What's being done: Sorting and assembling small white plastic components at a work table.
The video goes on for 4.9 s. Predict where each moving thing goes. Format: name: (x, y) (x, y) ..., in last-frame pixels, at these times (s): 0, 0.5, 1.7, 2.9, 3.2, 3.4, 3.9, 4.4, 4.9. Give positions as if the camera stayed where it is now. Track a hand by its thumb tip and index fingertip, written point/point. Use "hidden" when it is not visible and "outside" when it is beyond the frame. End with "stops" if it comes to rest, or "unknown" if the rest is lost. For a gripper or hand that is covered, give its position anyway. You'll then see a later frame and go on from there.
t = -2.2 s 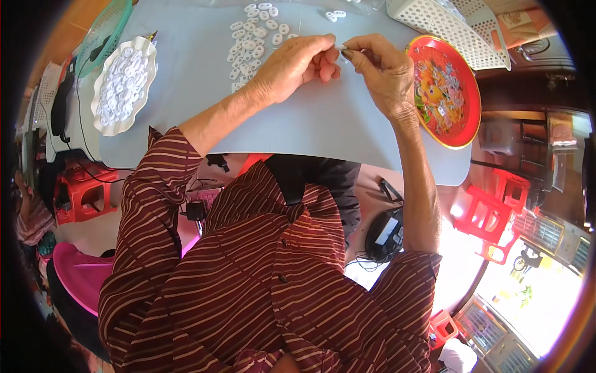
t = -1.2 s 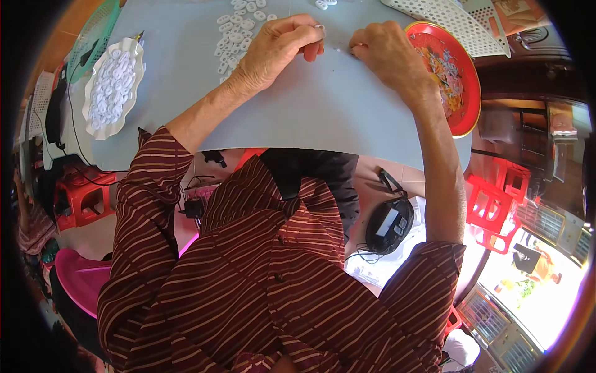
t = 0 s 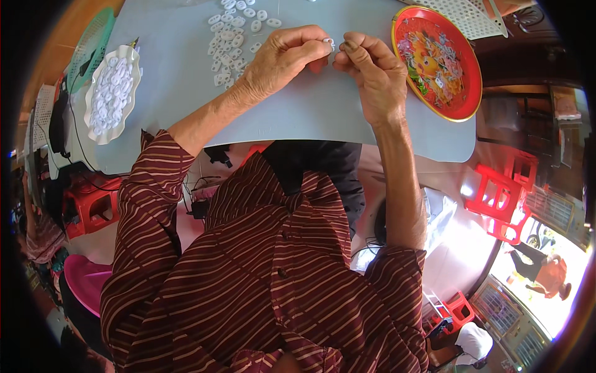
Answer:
small white plastic base piece: (330, 44) (333, 45) (337, 50) (336, 56) (342, 52) (347, 51) (348, 50) stops
white oval plastic cover: outside outside outside outside outside outside (322, 9) (324, 24) (339, 21)
white oval plastic cover: hidden hidden hidden outside (321, 19) (297, 20) stops
left hand: (326, 46)/(326, 57) (329, 49)/(327, 58) (335, 56)/(335, 63) outside (314, 10)/(319, 6) outside (342, 21)/(335, 17) (320, 12)/(313, 11) (329, 24)/(323, 26)
right hand: (350, 44)/(346, 39) (347, 42)/(347, 34) (346, 43)/(344, 55) (343, 48)/(341, 55) (348, 50)/(346, 54) (351, 49)/(350, 52) stops

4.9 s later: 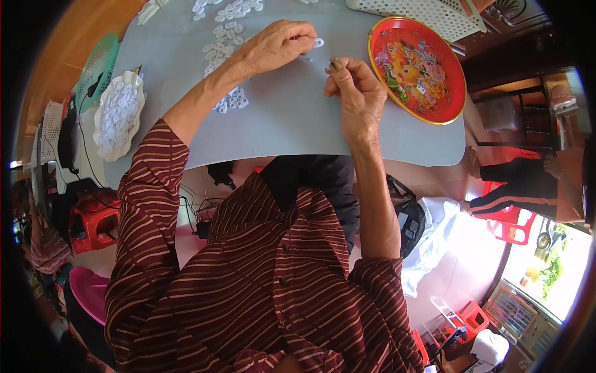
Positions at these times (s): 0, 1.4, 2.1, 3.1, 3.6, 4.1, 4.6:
small white plastic base piece: (331, 68) (328, 70) (323, 71) (318, 74) (321, 75) stops
white oval plastic cover: (318, 42) (335, 58) (327, 65) (324, 68) stops
left hand: (310, 45)/(305, 48) (330, 61)/(321, 65) (320, 63)/(321, 59) (320, 62)/(312, 70) (314, 68)/(314, 62) (316, 67)/(309, 71) (317, 73)/(311, 71)
right hand: (334, 64)/(331, 67) (336, 66)/(337, 53) (313, 77)/(325, 59) (323, 76)/(323, 62) (311, 81)/(322, 70) (315, 80)/(323, 70) (316, 75)/(322, 69)

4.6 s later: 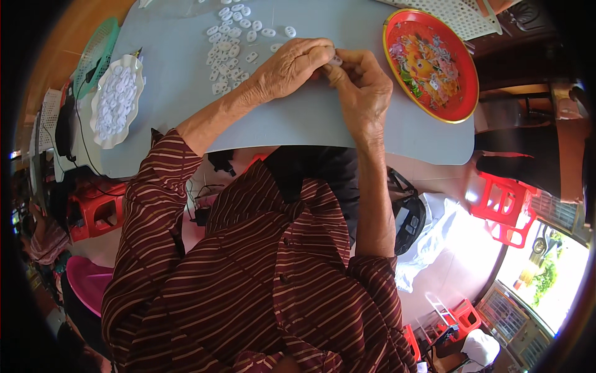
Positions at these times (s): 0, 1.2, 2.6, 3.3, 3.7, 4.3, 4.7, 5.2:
small white plastic base piece: hidden hidden hidden hidden (292, 64) (327, 63) (328, 63) (327, 69)
left hand: (329, 63)/(323, 61) (352, 97)/(354, 88) (288, 64)/(280, 63) (251, 63)/(252, 55) (282, 69)/(288, 61) (320, 68)/(316, 62) (327, 66)/(327, 67) (325, 73)/(318, 78)
right hand: (329, 64)/(335, 59) (297, 39)/(298, 35) (344, 68)/(344, 64) (337, 76)/(336, 70) (331, 76)/(331, 68) (332, 74)/(332, 69) (337, 71)/(333, 68) (339, 67)/(342, 51)

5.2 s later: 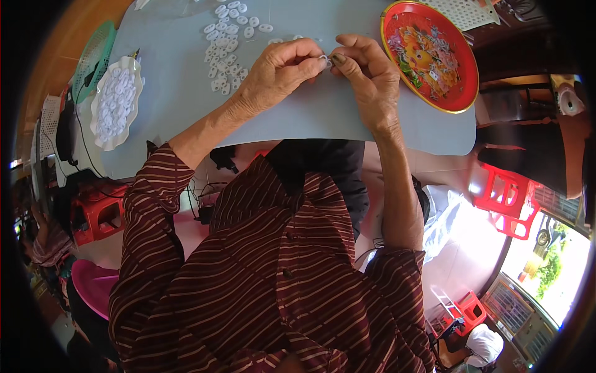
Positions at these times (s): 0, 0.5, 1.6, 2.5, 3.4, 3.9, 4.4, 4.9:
left hand: (324, 64)/(318, 69) (323, 66)/(317, 73) (324, 73)/(314, 76) (326, 72)/(324, 75) (321, 66)/(318, 68) (323, 66)/(321, 68) (277, 26)/(275, 27) (279, 47)/(284, 37)
right hand: (338, 57)/(340, 41) (335, 58)/(339, 41) (334, 62)/(334, 60) (334, 59)/(334, 64) (334, 51)/(331, 59) (331, 54)/(330, 60) (341, 51)/(339, 59) (339, 53)/(336, 59)

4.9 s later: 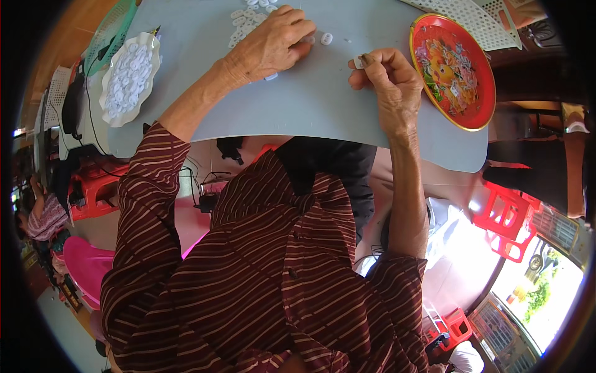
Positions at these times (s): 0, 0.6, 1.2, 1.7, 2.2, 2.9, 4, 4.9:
white oval plastic cover: (309, 39) hidden hidden (311, 40) (331, 36) (355, 53) (359, 54) (352, 66)
left hand: (305, 42)/(312, 33) (356, 59)/(349, 64) (358, 52)/(358, 57) (304, 45)/(308, 38) (323, 40)/(323, 44) (356, 49)/(346, 61) (355, 48)/(343, 57) (344, 58)/(334, 65)
right hand: (368, 57)/(363, 62) (370, 53)/(362, 60) (368, 53)/(364, 54) (369, 61)/(365, 62) (364, 64)/(363, 59) (359, 64)/(360, 53) (357, 64)/(364, 44) (342, 74)/(353, 64)

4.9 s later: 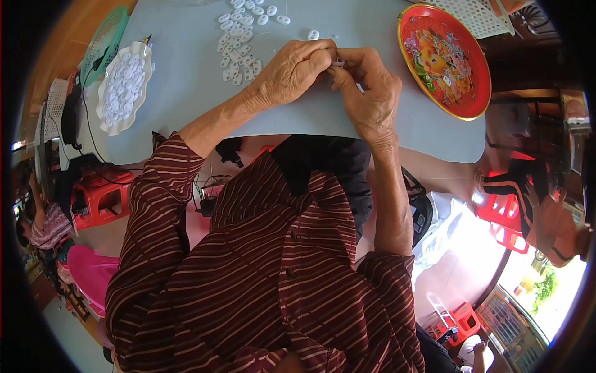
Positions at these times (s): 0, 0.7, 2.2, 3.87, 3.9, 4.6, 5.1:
small white plastic base piece: hidden hidden hidden (302, 54) (303, 55) (312, 69) (311, 81)
left hand: (332, 54)/(323, 62) (345, 65)/(342, 70) (355, 138)/(353, 140) (297, 55)/(303, 67) (298, 55)/(305, 69) (308, 70)/(316, 77) (307, 81)/(312, 90)
right hand: (331, 71)/(341, 59) (351, 59)/(347, 57) (290, 56)/(289, 54) (307, 55)/(307, 55) (307, 56)/(307, 55) (329, 46)/(329, 50) (302, 30)/(301, 28)

